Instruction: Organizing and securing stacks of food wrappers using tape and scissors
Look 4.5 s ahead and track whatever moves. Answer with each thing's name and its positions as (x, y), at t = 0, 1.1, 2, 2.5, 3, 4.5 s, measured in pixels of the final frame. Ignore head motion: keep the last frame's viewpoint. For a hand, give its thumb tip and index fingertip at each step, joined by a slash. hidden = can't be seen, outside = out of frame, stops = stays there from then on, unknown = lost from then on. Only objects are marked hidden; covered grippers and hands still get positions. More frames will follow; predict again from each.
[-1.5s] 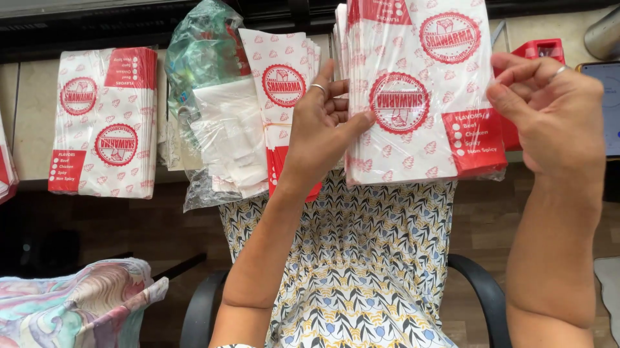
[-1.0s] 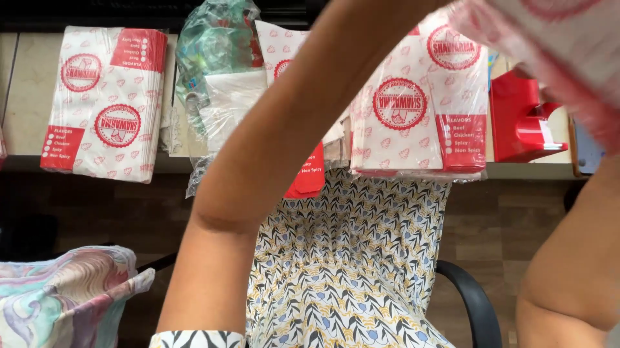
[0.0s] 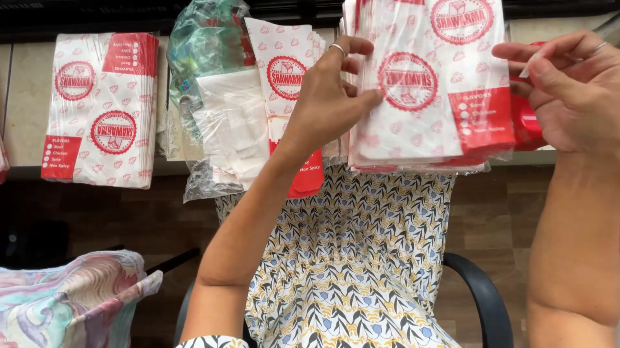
plastic-wrapped stack of shawarma wrappers: (433, 70) (430, 81) stops
strip of clear tape: hidden hidden hidden (553, 122) (553, 123) (607, 187)
left hand: (378, 99)/(372, 59) (370, 109)/(371, 80) (378, 105)/(385, 73) (537, 184)/(553, 156) (531, 160)/(523, 121) (589, 187)/(589, 179)
right hand: (536, 61)/(546, 58) (439, 50)/(428, 42) unknown

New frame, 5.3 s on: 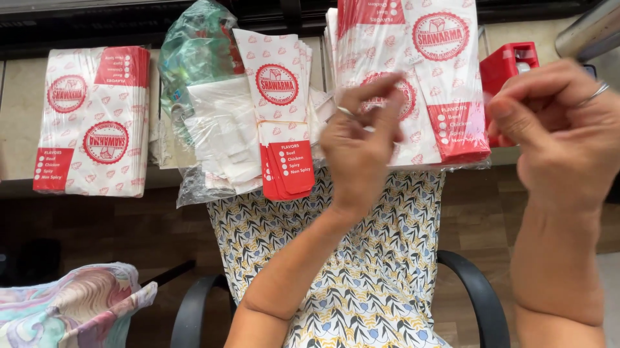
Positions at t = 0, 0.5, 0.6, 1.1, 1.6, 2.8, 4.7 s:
plastic-wrapped stack of shawarma wrappers: (411, 75) (413, 80) (414, 77) (414, 79) (412, 78) (413, 81) (408, 92)
strip of clear tape: (475, 108) (440, 53) (437, 52) (432, 44) (423, 49) (413, 62) hidden
left hand: (403, 102)/(397, 81) (427, 45)/(405, 69) (429, 52)/(410, 61) (405, 38)/(393, 36) (410, 52)/(398, 64) (385, 69)/(381, 58) (336, 86)/(372, 76)
right hand: (484, 96)/(503, 98) (448, 48)/(452, 47) (447, 46)/(452, 47) (442, 43)/(449, 45) (433, 37)/(439, 45) (419, 55)/(447, 40) (359, 120)/(349, 75)

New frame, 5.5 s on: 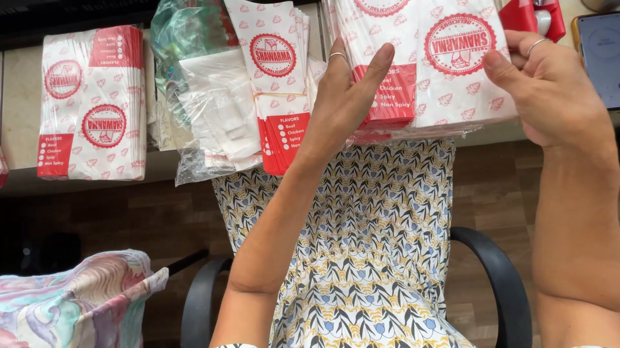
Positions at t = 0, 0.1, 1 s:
left hand: (391, 49)/(337, 35) (395, 56)/(332, 38) (393, 121)/(335, 46)
right hand: (484, 58)/(482, 37) (482, 62)/(479, 39) (503, 69)/(491, 50)

